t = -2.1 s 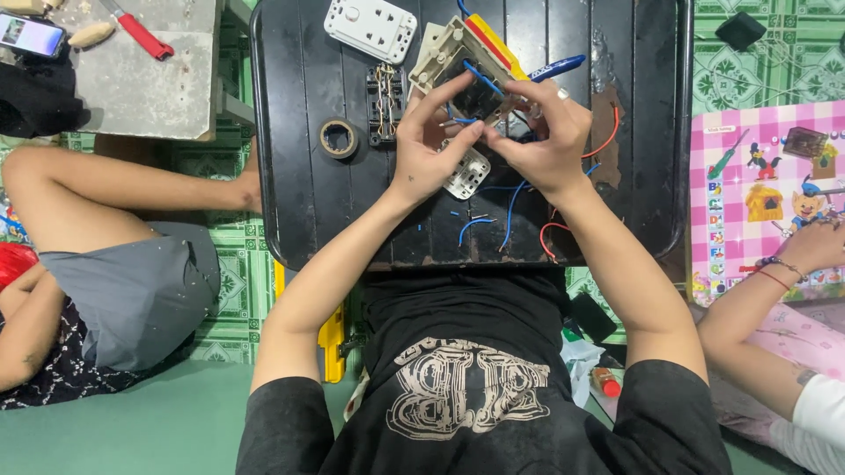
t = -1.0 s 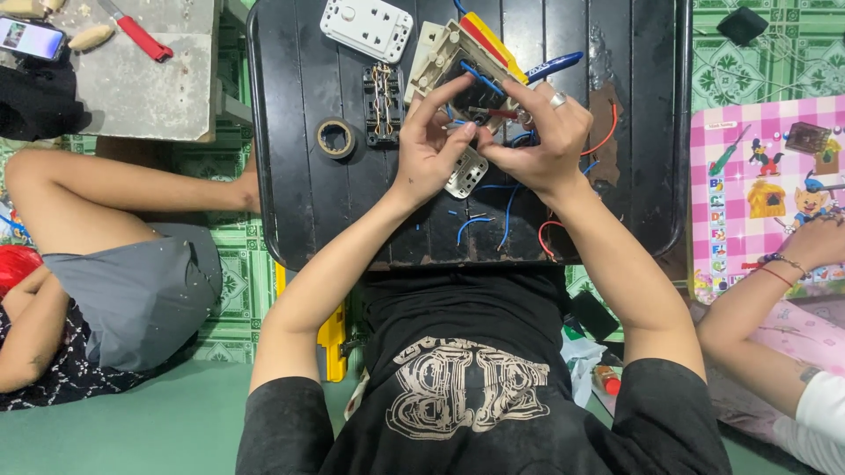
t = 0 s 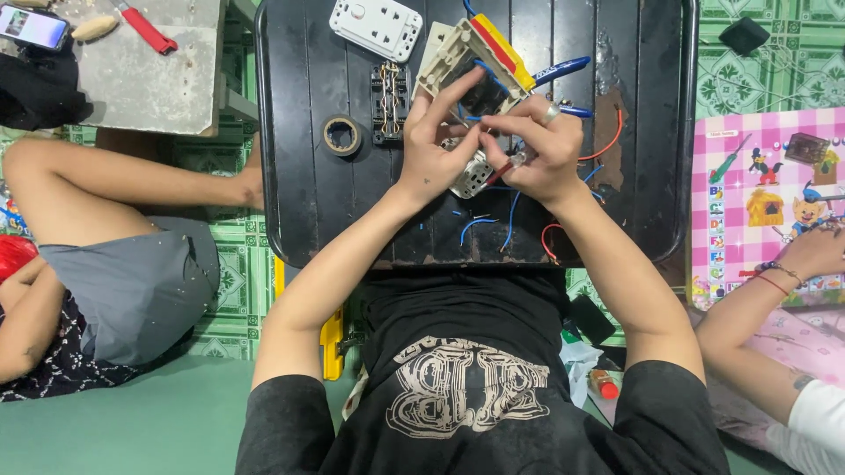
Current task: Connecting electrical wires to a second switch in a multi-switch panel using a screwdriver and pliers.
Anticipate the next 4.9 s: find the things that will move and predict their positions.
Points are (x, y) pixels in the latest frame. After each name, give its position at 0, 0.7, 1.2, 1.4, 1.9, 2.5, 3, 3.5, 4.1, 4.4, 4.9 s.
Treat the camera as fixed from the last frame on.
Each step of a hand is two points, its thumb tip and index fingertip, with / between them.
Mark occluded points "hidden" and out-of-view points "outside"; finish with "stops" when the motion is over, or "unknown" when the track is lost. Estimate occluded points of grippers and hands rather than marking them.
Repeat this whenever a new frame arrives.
beige multi-switch panel with blue wires: (473, 75) (471, 82) (466, 79) (468, 78) (465, 71) (416, 51) (407, 49) (404, 55) stops
small red tester screwdriver with clear handle: (510, 164) (493, 147) (493, 142) (497, 134) (501, 143) (507, 106) (516, 114) (503, 144) (491, 162) (514, 120) (559, 76)
left hand: (477, 122)/(476, 75) (476, 131)/(476, 70) (478, 128)/(467, 64) (469, 135)/(466, 63) (472, 103)/(452, 50) (411, 70)/(381, 26) (404, 67)/(366, 27) (407, 68)/(365, 29) (397, 63)/(362, 29) stops
right hand: (486, 127)/(486, 122) (488, 117)/(486, 114) (483, 117)/(481, 114) (484, 113)/(483, 112) (478, 120)/(481, 106) (506, 111)/(506, 105) (519, 116)/(511, 110) (514, 143)/(503, 140) (497, 162)/(493, 163) (508, 123)/(503, 120) (557, 75)/(554, 78)

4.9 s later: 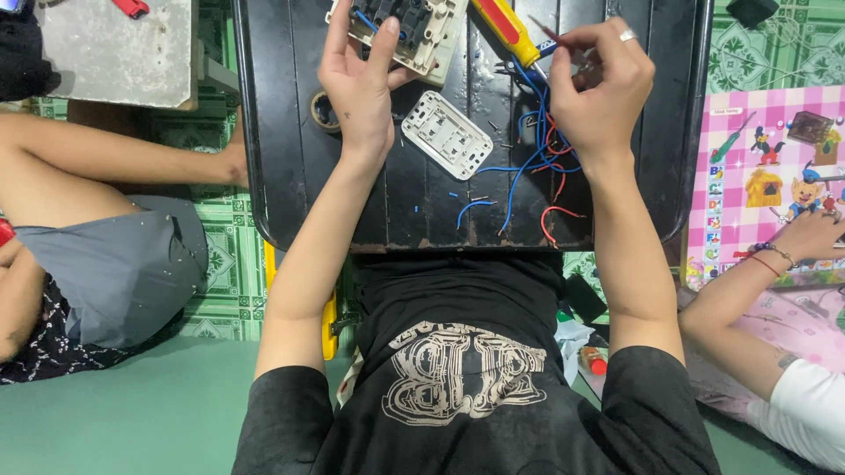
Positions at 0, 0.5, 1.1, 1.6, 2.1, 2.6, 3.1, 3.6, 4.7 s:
small red tester screwdriver with clear handle: (568, 46) (572, 70) (556, 87) (608, 75) (663, 43) (642, 57) (621, 71) (600, 84) (577, 102)
right hand: (565, 45)/(563, 49) (567, 76)/(558, 76) (534, 80)/(531, 86) (588, 39)/(592, 49) (655, 25)/(667, 69) (583, 90)/(579, 89) (561, 135)/(563, 130) (580, 103)/(575, 96) (552, 114)/(568, 111)

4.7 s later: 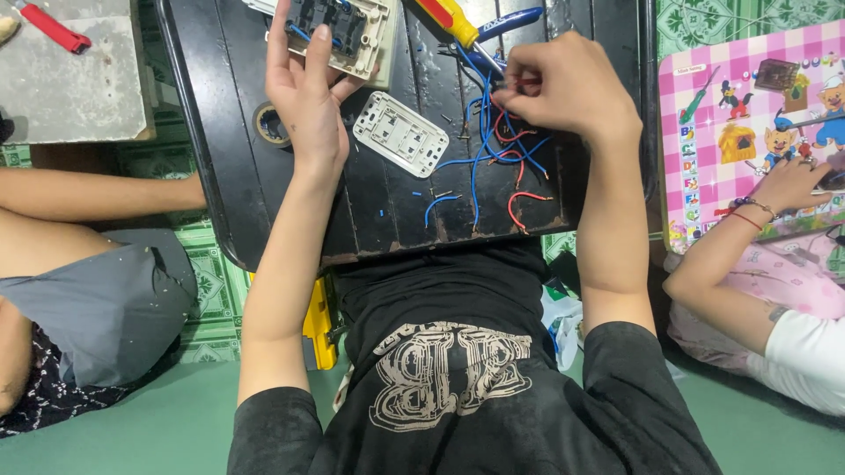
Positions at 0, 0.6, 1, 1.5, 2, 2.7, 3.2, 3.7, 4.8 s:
beige multi-switch panel with blue wires: (333, 26) (334, 27) (335, 29) (335, 26) (336, 30) (346, 49) (346, 48) (346, 46) (367, 42)
small red tester screwdriver with clear handle: (528, 82) (572, 25) (564, 39) (596, 21) (580, 39) (493, 102) (458, 148) (460, 150) (453, 126)
large yellow and red screwdriver: (456, 22) (456, 22) (456, 22) (456, 22) (467, 10) (432, 23) stops
white face-down outlet plate: (400, 135) (400, 135) (400, 135) (400, 135) (400, 135) (400, 135) (398, 133) (399, 135) (383, 146)
left hand: (322, 38)/(284, 3) (322, 38)/(290, 4) (323, 38)/(290, 3) (322, 38)/(288, 2) (324, 39)/(292, 3) (324, 43)/(297, 8) (326, 41)/(300, 7) (322, 36)/(297, 5) (355, 44)/outside
right hand: (505, 98)/(520, 93) (532, 27)/(546, 32) (562, 52)/(540, 52) (589, 36)/(577, 29) (557, 54)/(543, 49) (456, 86)/(466, 93) (428, 183)/(438, 142) (433, 176)/(441, 135) (442, 132)/(437, 105)

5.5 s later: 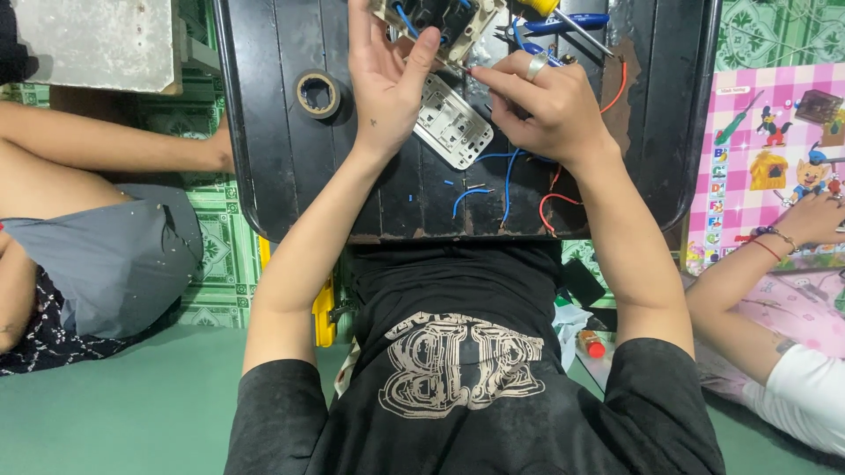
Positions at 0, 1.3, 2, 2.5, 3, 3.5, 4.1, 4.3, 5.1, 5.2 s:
beige multi-switch panel with blue wires: (438, 20) (438, 17) (412, 11) (451, 27) (461, 28) (455, 29) stops
small red tester screwdriver with clear handle: hidden hidden (463, 99) (516, 102) (522, 96) (523, 94) (525, 91) (520, 91) (513, 89) (511, 89)
left hand: (434, 37)/outside (447, 54)/(420, 4) (414, 22)/outside (438, 35)/outside (463, 53)/(428, 4) (457, 50)/(422, 8) (459, 52)/(425, 6) stops
right hand: (503, 84)/(477, 72) (519, 93)/(476, 79) (458, 89)/(456, 92) (478, 91)/(480, 97) (475, 70)/(487, 63) (476, 67)/(481, 61) (474, 67)/(487, 66) (474, 70)/(480, 66) stops

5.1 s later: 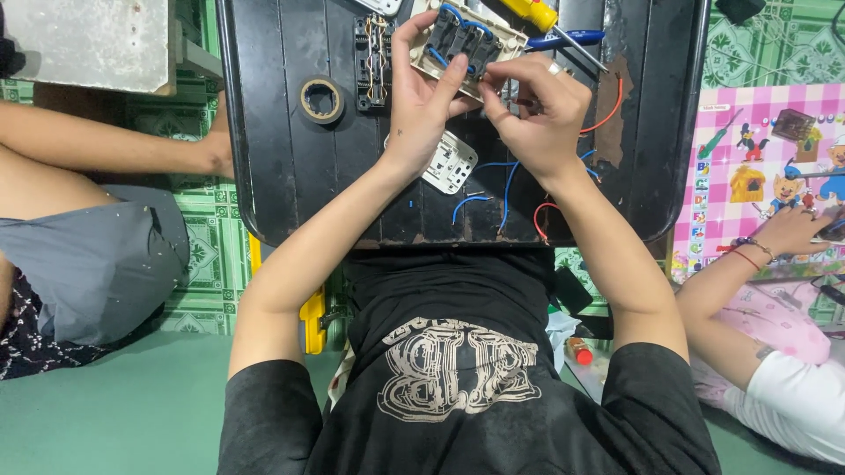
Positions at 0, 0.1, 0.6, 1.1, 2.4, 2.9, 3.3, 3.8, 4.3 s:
beige multi-switch panel with blue wires: (465, 47) (464, 47) (460, 44) (450, 36) (453, 40) (454, 41) (454, 27) (483, 73) (494, 110)
small red tester screwdriver with clear handle: (518, 100) (516, 100) (522, 103) hidden (525, 106) (525, 106) (530, 84) (526, 160) (525, 162)
left hand: (464, 62)/(438, 19) (463, 62)/(437, 18) (455, 56)/(429, 16) (445, 52)/(417, 9) (451, 54)/(423, 13) (452, 53)/(425, 15) (462, 62)/(441, 24) (481, 105)/(468, 86) (497, 149)/(497, 92)
right hand: (483, 78)/(489, 73) (483, 81)/(487, 73) (486, 90)/(495, 63) (506, 71)/(489, 61) (492, 87)/(477, 74) (491, 87)/(477, 73) (513, 77)/(506, 70) (486, 95)/(496, 101) (499, 103)/(496, 109)

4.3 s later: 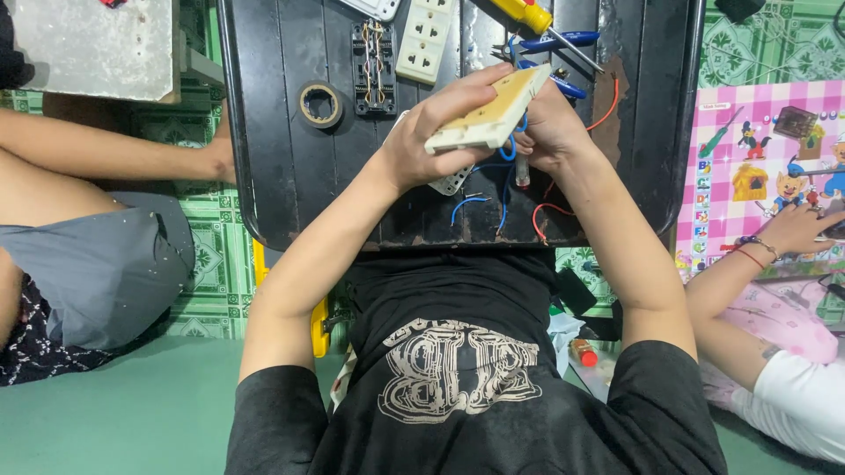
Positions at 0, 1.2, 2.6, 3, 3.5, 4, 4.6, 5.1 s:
beige multi-switch panel with blue wires: (488, 112) (452, 43) (445, 39) (439, 34) (440, 29) (452, 44) (436, 34) (429, 33)
small red tester screwdriver with clear handle: (522, 164) (517, 103) hidden (513, 90) (535, 79) (509, 64) (505, 62) (488, 76)
left hand: (493, 151)/(491, 95) (454, 62)/(417, 20) (437, 54)/(408, 18) (424, 47)/(406, 15) (416, 41)/(407, 7) (444, 57)/(420, 10) (452, 66)/(397, 7) (443, 60)/(388, 5)
right hand: (495, 106)/(492, 112) (491, 75)/(485, 60) (469, 100)/(477, 58) (502, 81)/(495, 69) (521, 68)/(520, 55) (518, 61)/(506, 61) (522, 70)/(509, 61) (506, 80)/(494, 76)

